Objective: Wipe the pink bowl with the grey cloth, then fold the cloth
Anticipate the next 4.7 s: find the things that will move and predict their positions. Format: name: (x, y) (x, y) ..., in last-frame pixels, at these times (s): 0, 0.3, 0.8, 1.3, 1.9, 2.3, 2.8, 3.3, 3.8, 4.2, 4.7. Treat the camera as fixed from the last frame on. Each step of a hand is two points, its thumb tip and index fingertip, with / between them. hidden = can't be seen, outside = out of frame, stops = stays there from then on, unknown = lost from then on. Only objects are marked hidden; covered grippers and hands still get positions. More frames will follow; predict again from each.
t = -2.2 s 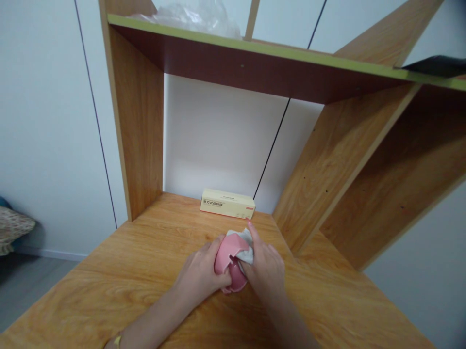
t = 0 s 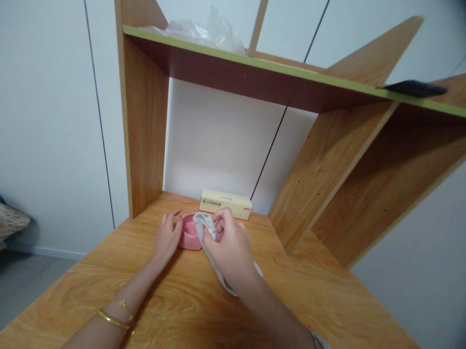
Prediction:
pink bowl: (189, 234) (189, 234) (189, 234) (189, 234) (199, 234) (252, 236) (257, 241) stops
grey cloth: (209, 237) (229, 279) (212, 279) (230, 281) (231, 282) (231, 282) (231, 282) (232, 283) (264, 275) stops
left hand: (179, 218)/(182, 212) (165, 217)/(172, 215) (170, 221)/(175, 221) (173, 222)/(177, 221) (168, 223)/(163, 213) (170, 223)/(167, 215) (169, 219)/(169, 216) (171, 220)/(171, 218) (171, 221)/(173, 218) (175, 222)/(178, 222) (191, 230)/(194, 231)
right hand: (209, 230)/(210, 226) (174, 267)/(174, 256) (224, 259)/(226, 256) (250, 263)/(254, 262) (215, 229)/(213, 240) (265, 233)/(263, 243) (272, 236)/(270, 240) (245, 278)/(248, 284) (279, 271)/(288, 275) (211, 277)/(207, 258) (196, 289)/(198, 259)

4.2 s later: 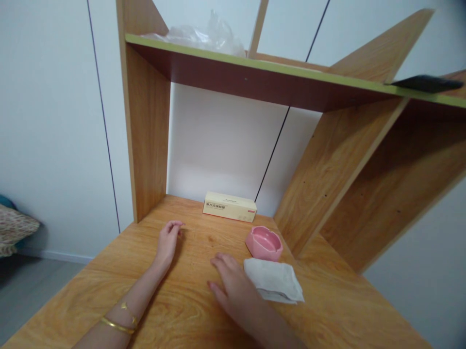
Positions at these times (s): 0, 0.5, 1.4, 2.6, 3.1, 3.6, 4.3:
left hand: (179, 226)/(182, 226) (195, 234)/(198, 234) (210, 258)/(216, 261) (210, 259)/(216, 263) (209, 258)/(216, 263) (210, 259)/(216, 263) (214, 261)/(220, 266)
right hand: (216, 282)/(211, 263) (201, 295)/(202, 263) (203, 289)/(199, 261) (198, 297)/(199, 264) (197, 297)/(199, 264) (196, 301)/(199, 263) (277, 234)/(278, 229)

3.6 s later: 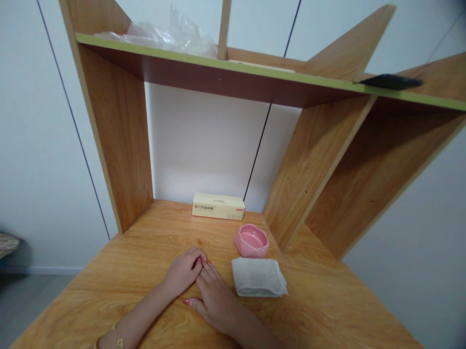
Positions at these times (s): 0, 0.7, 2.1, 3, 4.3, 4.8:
pink bowl: (252, 241) (249, 241) (174, 240) stops
grey cloth: (258, 277) (258, 277) (258, 277) (245, 275) (170, 279) (170, 279)
left hand: (199, 263)/(206, 267) (202, 265)/(209, 269) (219, 319)/(231, 319) (217, 301)/(234, 297) (234, 340)/(231, 348) (230, 341)/(223, 344)
right hand: (185, 308)/(188, 268) (263, 231)/(264, 226) (191, 233)/(193, 221) (251, 291)/(244, 276) (203, 256)/(202, 255) (230, 261)/(227, 258)

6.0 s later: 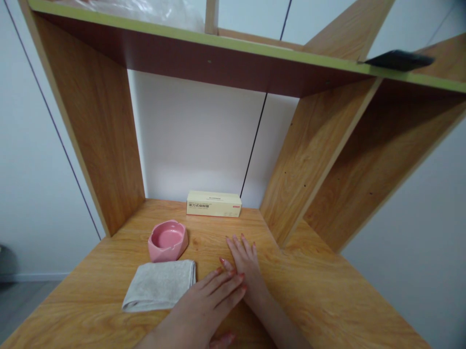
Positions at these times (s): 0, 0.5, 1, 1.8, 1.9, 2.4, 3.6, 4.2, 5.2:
left hand: (230, 341)/(250, 291) outside/(248, 290) (228, 347)/(246, 288) (228, 347)/(247, 291) (230, 347)/(248, 291) (228, 344)/(247, 290) outside/(249, 319) (198, 313)/(175, 292) unknown

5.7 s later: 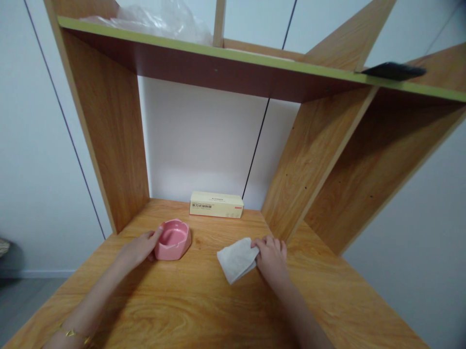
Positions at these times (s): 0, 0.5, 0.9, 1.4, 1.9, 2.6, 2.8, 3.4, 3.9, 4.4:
pink bowl: (173, 239) (179, 240) (193, 248) (202, 257) (201, 256) (207, 257) (210, 258) (210, 258) (211, 261) (208, 253)
grey cloth: (238, 260) (236, 259) (256, 243) (247, 236) (218, 253) (229, 252) (231, 248) (230, 248) (233, 246) (230, 250)
left hand: (165, 230)/(163, 245) (170, 237)/(170, 245) (186, 247)/(187, 247) (192, 250)/(188, 266) (195, 249)/(191, 263) (205, 260)/(197, 251) (204, 261)/(198, 251) (206, 262)/(201, 253) (210, 261)/(205, 244) (209, 263)/(200, 235)
right hand: (262, 250)/(252, 246) (252, 247)/(257, 256) (278, 229)/(284, 235) (246, 229)/(254, 230) (222, 245)/(227, 234) (224, 253)/(236, 229) (226, 248)/(236, 224) (226, 251)/(235, 228) (226, 254)/(234, 232) (227, 251)/(237, 231)

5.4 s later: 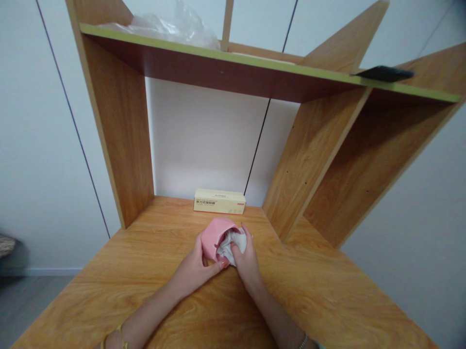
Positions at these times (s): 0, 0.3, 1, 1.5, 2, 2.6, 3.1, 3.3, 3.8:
pink bowl: (218, 239) (215, 244) (220, 251) (221, 252) (221, 239) (220, 248) (221, 252) (221, 252) (219, 241)
grey cloth: (232, 245) (232, 244) (238, 239) (240, 238) (237, 241) (236, 244) (241, 240) (239, 240) (234, 247)
left hand: (224, 260)/(211, 233) (221, 261)/(211, 239) (221, 267)/(214, 242) (224, 268)/(213, 238) (224, 258)/(207, 227) (225, 262)/(213, 235) (221, 262)/(212, 236) (222, 262)/(215, 237) (223, 260)/(205, 226)

